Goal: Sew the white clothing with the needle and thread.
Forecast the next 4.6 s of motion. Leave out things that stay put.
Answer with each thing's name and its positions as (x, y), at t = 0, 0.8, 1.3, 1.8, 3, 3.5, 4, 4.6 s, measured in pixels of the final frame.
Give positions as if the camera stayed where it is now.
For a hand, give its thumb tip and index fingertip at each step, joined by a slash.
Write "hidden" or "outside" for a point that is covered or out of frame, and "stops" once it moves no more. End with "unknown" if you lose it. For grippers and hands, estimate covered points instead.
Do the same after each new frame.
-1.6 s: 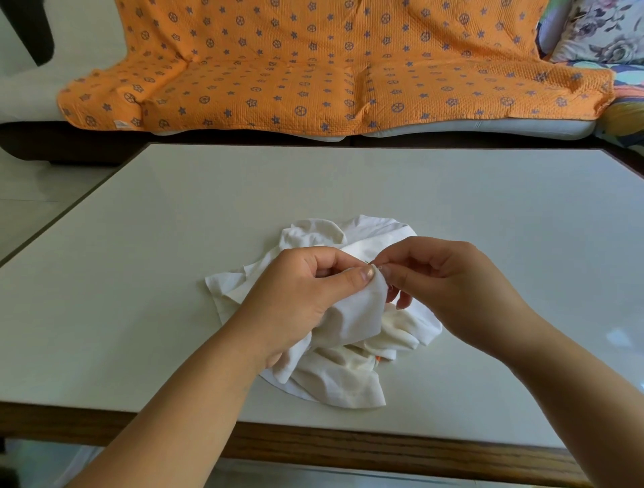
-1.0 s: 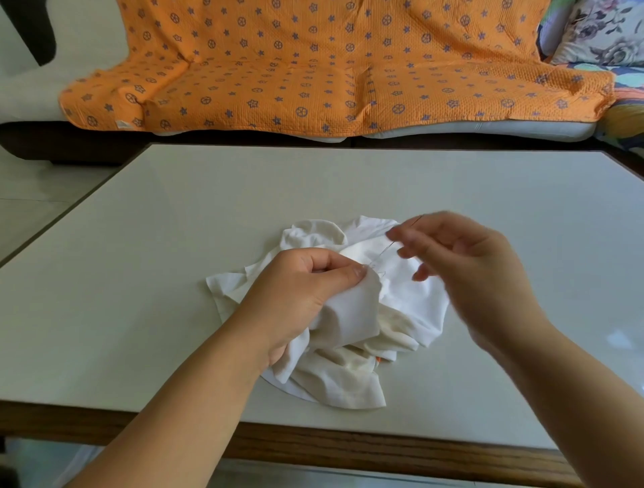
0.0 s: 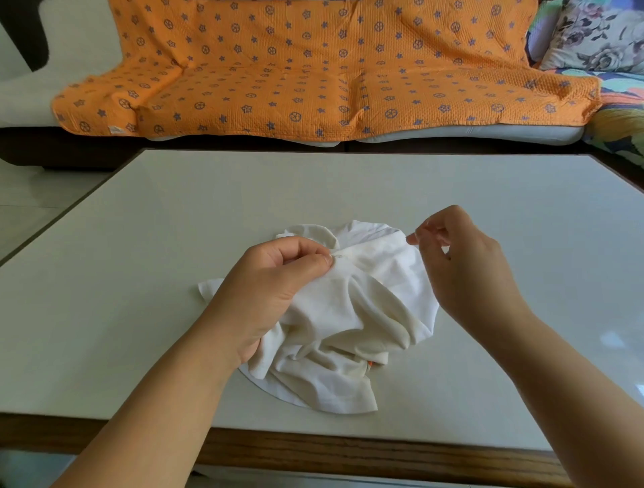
sewing needle with white thread: hidden hidden (390, 240) (403, 228) (394, 234) (404, 236) (395, 238) (380, 240)
left hand: (328, 259)/(336, 264) (342, 270)/(343, 277) (339, 268)/(341, 278) (334, 268)/(337, 274) (341, 276)/(340, 277) (333, 274)/(340, 277) (342, 274)/(346, 279) (343, 273)/(350, 274)
right hand: (424, 231)/(423, 236) (368, 269)/(381, 271) (381, 262)/(392, 261) (393, 253)/(400, 255) (386, 263)/(398, 260) (413, 250)/(420, 252) (398, 249)/(410, 255) (373, 269)/(371, 273)

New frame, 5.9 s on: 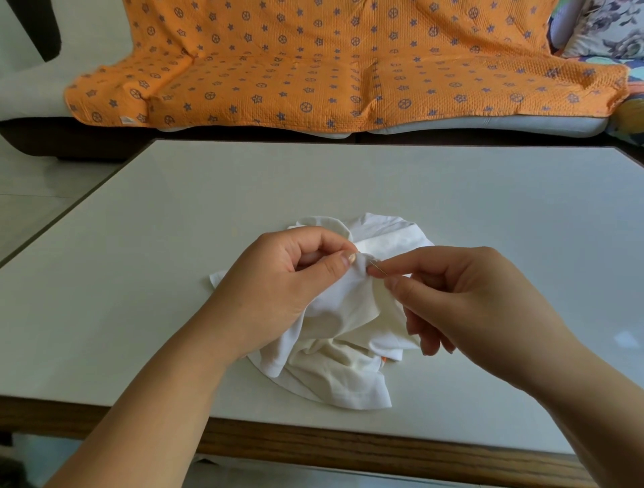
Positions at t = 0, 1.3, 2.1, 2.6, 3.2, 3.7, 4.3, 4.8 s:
white garment: (340, 313) (348, 329) (349, 320) (349, 317) (347, 318) stops
sewing needle with white thread: (373, 264) (374, 248) (438, 197) (419, 221) (393, 254) (404, 231) (411, 249) (409, 254)
left hand: (349, 254)/(363, 260) (378, 267)/(395, 273) (379, 280)/(399, 271) (373, 284)/(398, 278) (367, 280)/(392, 278) (368, 281)/(389, 275) (361, 276)/(382, 272) (357, 274)/(377, 270)
right hand: (390, 276)/(366, 275) (389, 254)/(396, 244) (440, 180)/(434, 188) (423, 220)/(396, 229) (393, 289)/(389, 287) (407, 258)/(408, 268) (418, 272)/(412, 280) (423, 271)/(417, 287)

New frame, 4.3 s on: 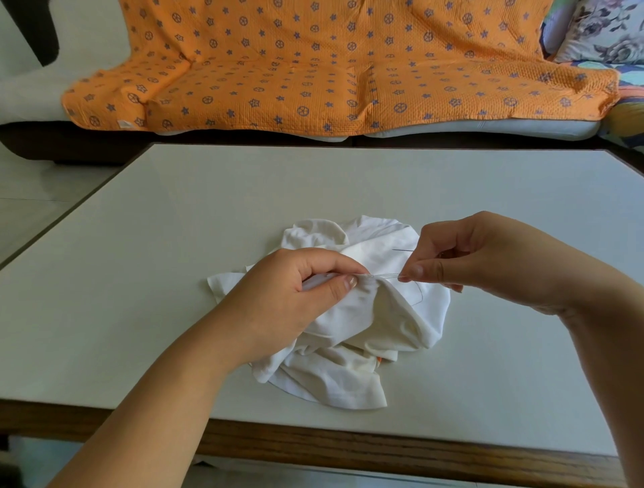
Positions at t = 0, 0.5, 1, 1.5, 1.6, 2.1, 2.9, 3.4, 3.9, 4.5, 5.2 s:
sewing needle with white thread: (404, 251) (402, 255) (440, 207) (436, 213) (427, 217) (379, 241) (386, 229) (380, 252) (386, 242) (378, 261) (376, 270)
left hand: (355, 278)/(376, 273) (351, 275)/(371, 272) (350, 276)/(372, 272) (353, 278)/(373, 275) (355, 276)/(374, 272) (351, 270)/(361, 275) (368, 264)/(377, 262) (361, 266)/(375, 262) (357, 267)/(372, 261) (362, 266)/(374, 266) (360, 267)/(371, 268)
right hand: (410, 273)/(404, 281) (415, 272)/(409, 288) (434, 221)/(439, 238) (422, 219)/(426, 242) (388, 234)/(384, 256) (386, 274)/(388, 280) (401, 245)/(380, 262) (388, 258)/(385, 265) (394, 259)/(390, 259) (401, 269)/(387, 274) (404, 273)/(388, 274)

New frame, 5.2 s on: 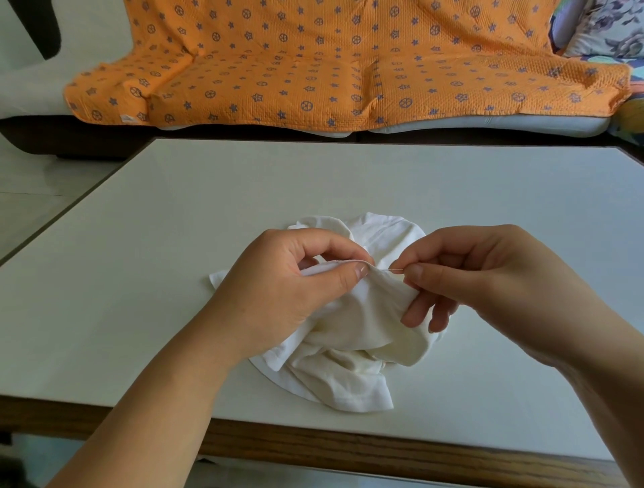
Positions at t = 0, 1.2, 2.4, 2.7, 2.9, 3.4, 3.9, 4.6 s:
sewing needle with white thread: (383, 270) (380, 270) hidden hidden hidden (446, 230) (447, 239) (357, 258)
left hand: (367, 266)/(379, 267) (372, 275)/(380, 279) (355, 272)/(357, 276) (341, 266)/(346, 266) (345, 268)/(343, 265) (331, 264)/(325, 257) (328, 254)/(325, 251) (341, 254)/(350, 253)
right hand: (413, 273)/(396, 274) (382, 277)/(378, 271) (426, 209)/(422, 223) (473, 194)/(460, 203) (467, 200)/(465, 206) (464, 243)/(455, 243) (462, 248)/(457, 249) (359, 260)/(354, 271)

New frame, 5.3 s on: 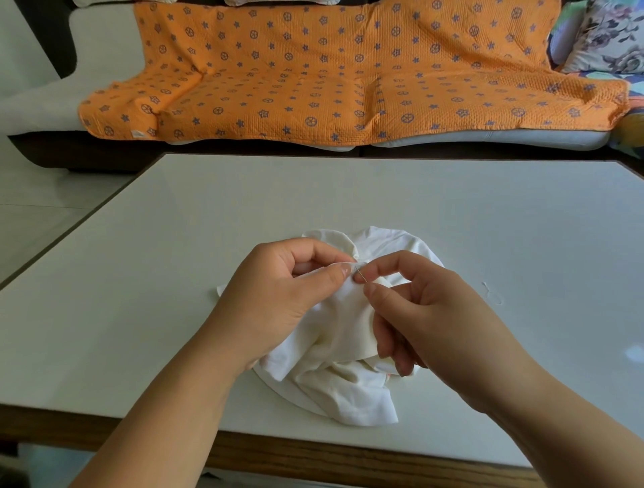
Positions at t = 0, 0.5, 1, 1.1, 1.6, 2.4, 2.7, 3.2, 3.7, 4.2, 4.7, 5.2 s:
sewing needle with white thread: (362, 276) (363, 273) (371, 261) (371, 258) (380, 272) hidden hidden hidden hidden (396, 258) (381, 264) (388, 262)
left hand: (344, 268)/(354, 264) (356, 274)/(363, 272) (367, 273)/(378, 266) (366, 276)/(383, 267) (377, 284)/(393, 282) (362, 286)/(376, 285) (363, 293)/(374, 293) (356, 280)/(365, 281) (359, 278)/(372, 276) (362, 284)/(368, 281) (370, 275)/(373, 272) (367, 269)/(373, 267)
right hand: (371, 284)/(357, 283) (367, 278)/(364, 285) (375, 267)/(377, 277) (378, 265)/(379, 268) (391, 259)/(388, 272) (469, 211)/(461, 218) (466, 226)/(460, 231) (470, 248)/(463, 253) (405, 245)/(406, 255) (397, 261)/(397, 274) (389, 261)/(385, 276) (396, 258)/(387, 271)

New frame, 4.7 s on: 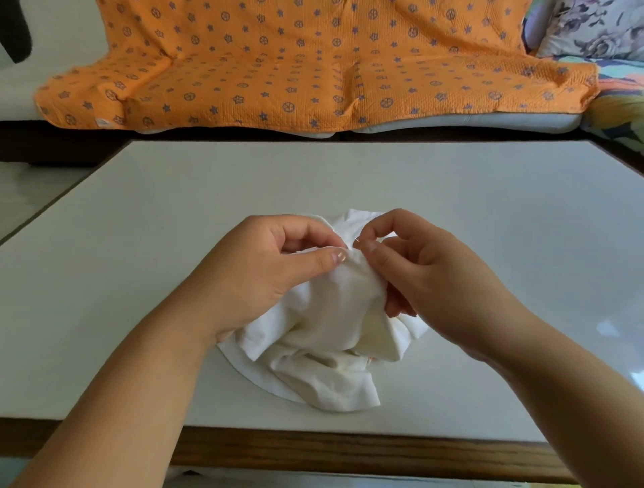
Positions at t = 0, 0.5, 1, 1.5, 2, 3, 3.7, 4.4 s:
right hand: (365, 239)/(361, 254) (372, 236)/(364, 249) (365, 247)/(359, 263) (366, 248)/(358, 263) (364, 246)/(358, 263) (369, 261)/(346, 269) (359, 241)/(352, 242) (471, 186)/(469, 179)

